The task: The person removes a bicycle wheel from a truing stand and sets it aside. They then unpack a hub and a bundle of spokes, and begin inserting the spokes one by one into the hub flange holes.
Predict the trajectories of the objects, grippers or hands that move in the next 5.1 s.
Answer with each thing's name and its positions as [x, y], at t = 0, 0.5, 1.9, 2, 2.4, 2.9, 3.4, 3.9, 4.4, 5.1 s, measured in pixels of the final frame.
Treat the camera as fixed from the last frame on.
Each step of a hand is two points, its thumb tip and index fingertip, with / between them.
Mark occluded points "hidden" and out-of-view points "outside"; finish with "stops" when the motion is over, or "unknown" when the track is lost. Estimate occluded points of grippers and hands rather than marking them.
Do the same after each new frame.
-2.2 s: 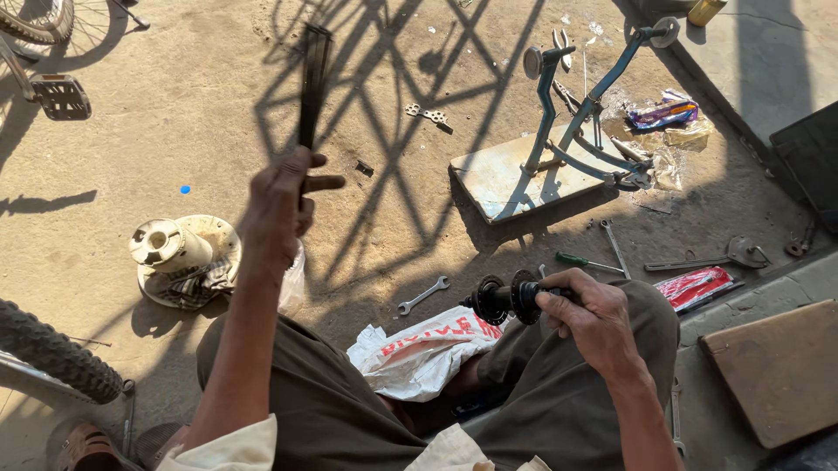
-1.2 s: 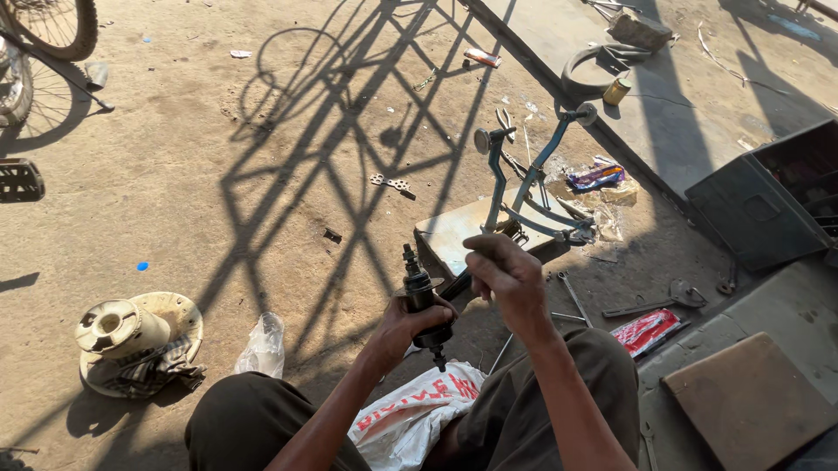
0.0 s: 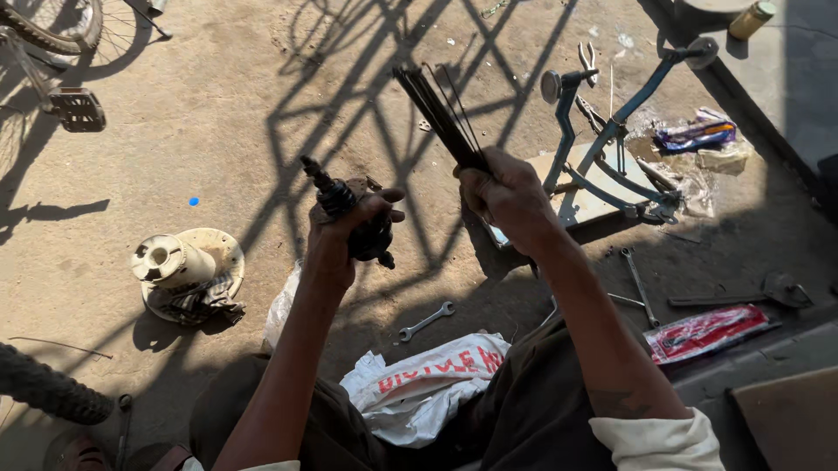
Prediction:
black bicycle hub: [351, 216] [322, 228] [338, 230] [341, 231] [340, 231] [323, 235] [345, 231] stops
bundle of black spokes: [461, 147] [711, 462] [704, 463] [706, 465] [692, 406] [710, 468] [704, 462] [702, 462] outside outside
left hand: [371, 207]/[377, 203] [335, 204]/[346, 206] [351, 208]/[357, 207] [355, 206]/[359, 206] [353, 207]/[357, 204] [336, 204]/[342, 206] [360, 209]/[362, 207] [360, 212]/[360, 207] stops
right hand: [469, 174]/[469, 183] [706, 431]/[700, 436] [728, 454]/[732, 468] [716, 444]/[719, 454] [692, 423]/[690, 429] outside [691, 467]/[682, 449] [712, 451]/[718, 459] outside outside

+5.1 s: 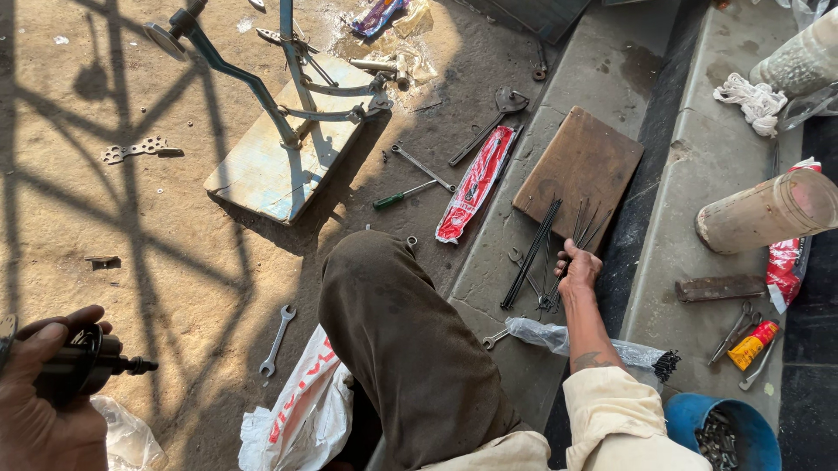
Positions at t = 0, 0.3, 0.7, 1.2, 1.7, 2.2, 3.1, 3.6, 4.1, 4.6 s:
black bicycle hub: [63, 366] [67, 360] [59, 373] [45, 379] [39, 383] [98, 352] [161, 310] [94, 298] [65, 269] [150, 289]
bundle of black spokes: [571, 256] [570, 256] [600, 248] [594, 247] [584, 244] [482, 150] [122, 215] [127, 127] [153, 202] [115, 222]
left hand: [61, 333]/[58, 329] [67, 331]/[64, 330] [46, 333]/[67, 331] [30, 345]/[43, 340] [8, 348]/[23, 340] [158, 326]/[121, 281] [178, 279]/[171, 277] [129, 278]/[85, 273] [60, 283]/[105, 256] [37, 272]/[133, 239]
right hand: [574, 233]/[570, 243] [571, 238]/[574, 242] [603, 228]/[600, 233] [593, 237]/[590, 239] [587, 227]/[584, 230] [467, 158]/[454, 152] [122, 237]/[61, 214] [123, 154]/[114, 158] [129, 194]/[121, 203] [132, 231]/[117, 232]

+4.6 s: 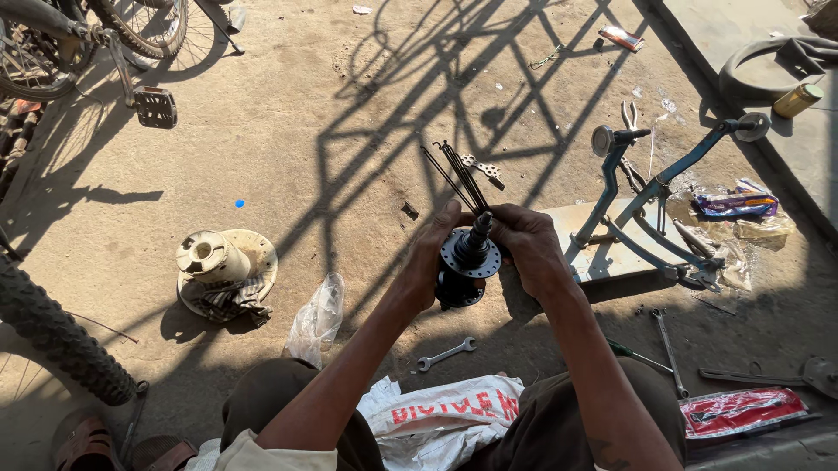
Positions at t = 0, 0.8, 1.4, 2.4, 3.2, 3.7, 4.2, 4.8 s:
black bicycle hub: [466, 260] [447, 246] [449, 248] [457, 252] [456, 231] [457, 234] [456, 238] [449, 231]
bundle of black spokes: [482, 209] [419, 208] [421, 208] [425, 212] [413, 206] [415, 207] [416, 209] [408, 205]
left hand: [448, 207]/[479, 225] [424, 197]/[461, 226] [427, 198]/[469, 219] [444, 218]/[453, 241] [426, 190]/[438, 235] [426, 193]/[437, 238] [428, 196]/[443, 238] [423, 196]/[439, 211]
right hand: [485, 221]/[475, 214] [482, 241]/[478, 246] [482, 239]/[477, 246] [490, 224]/[483, 235] [605, 206]/[610, 202] [566, 204]/[574, 201] [527, 205]/[545, 178] [534, 248]/[526, 240]

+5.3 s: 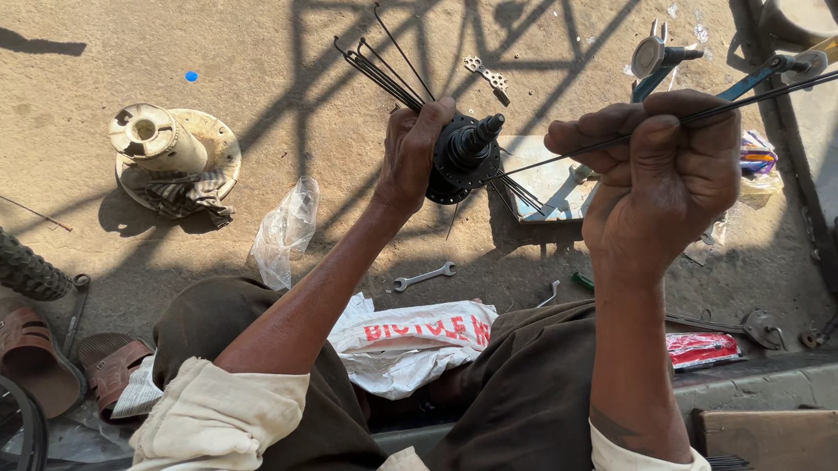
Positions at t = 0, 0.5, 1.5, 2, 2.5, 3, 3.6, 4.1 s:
black bicycle hub: [462, 157] [463, 157] [450, 143] [448, 140] [450, 151] [444, 151] [447, 146] [452, 148]
bundle of black spokes: [422, 110] [425, 110] [407, 96] [409, 95] [415, 101] [410, 100] [418, 88] [432, 88]
single black spoke: hidden hidden hidden [677, 87] [660, 80] [479, 131] hidden hidden
left hand: [440, 98]/[455, 143] [445, 101]/[456, 140] [440, 98]/[446, 113] [443, 109]/[442, 93] [455, 127]/[450, 102] [447, 112]/[452, 109] [434, 89]/[455, 107] [453, 105]/[474, 86]
right hand: [667, 116]/[650, 115] [650, 109]/[647, 104] [517, 136]/[509, 102] [648, 88]/[632, 93] [603, 95]/[595, 89] [492, 146]/[501, 136] [488, 167]/[473, 159] [491, 139]/[485, 147]

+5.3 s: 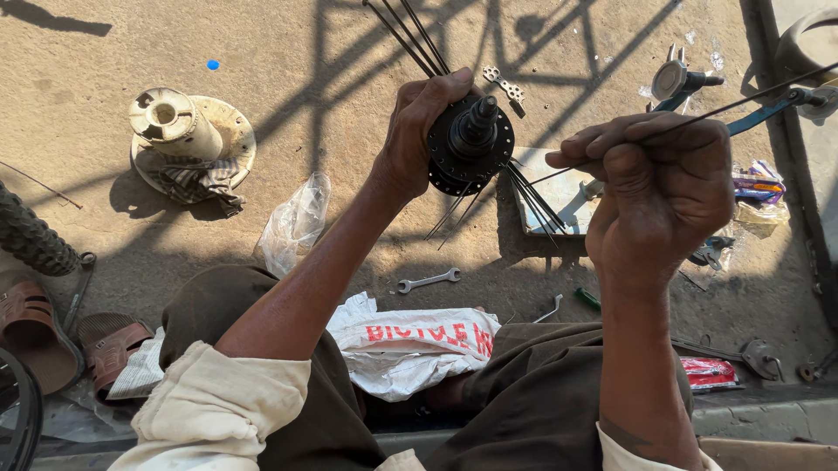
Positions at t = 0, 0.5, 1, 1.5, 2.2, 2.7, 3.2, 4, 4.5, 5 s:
black bicycle hub: [469, 144] [469, 148] [460, 163] [461, 164] [459, 161] [459, 168] [475, 191] [476, 166] [470, 156] [470, 156]
bundle of black spokes: [452, 92] [458, 98] [459, 126] [460, 120] [457, 109] [580, 109] [516, 120] [668, 110] [656, 126] [662, 105]
single black spoke: [683, 123] [642, 136] [619, 145] [639, 131] hidden hidden hidden hidden hidden hidden
left hand: [480, 124]/[472, 80] [481, 133]/[479, 89] [479, 143]/[479, 101] [483, 161]/[477, 101] [482, 161]/[477, 97] [467, 86]/[488, 143] [483, 115]/[499, 164] [467, 96]/[463, 156] [453, 83]/[476, 139] [457, 86]/[467, 145]
right hand: [618, 148]/[636, 143] [571, 157]/[591, 146] [562, 162]/[580, 149] [517, 177]/[529, 163] [497, 187]/[494, 155] [564, 140]/[540, 133] [498, 172]/[502, 156] [613, 132]/[610, 123] [587, 137]/[598, 124] [550, 141]/[572, 126]

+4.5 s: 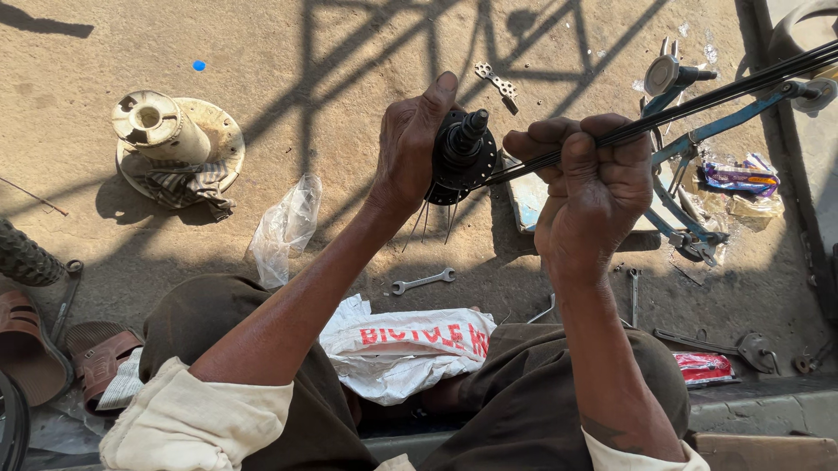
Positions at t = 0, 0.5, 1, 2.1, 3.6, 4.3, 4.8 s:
black bicycle hub: [460, 157] [460, 156] [460, 156] [460, 167] [457, 176] [457, 174] [464, 171]
bundle of black spokes: [648, 124] [654, 103] [536, 96] [549, 92] [561, 99] [679, 111] [658, 124]
left hand: [440, 83]/[467, 139] [445, 85]/[457, 145] [446, 85]/[458, 143] [446, 102]/[458, 151] [441, 111]/[456, 164] [443, 110]/[463, 162] [451, 105]/[460, 157]
right hand: [578, 137]/[590, 122] [540, 141]/[562, 124] [514, 157]/[524, 144] [564, 148]/[554, 132] [571, 160]/[569, 145] [651, 143]/[628, 128] [597, 134]/[607, 127]

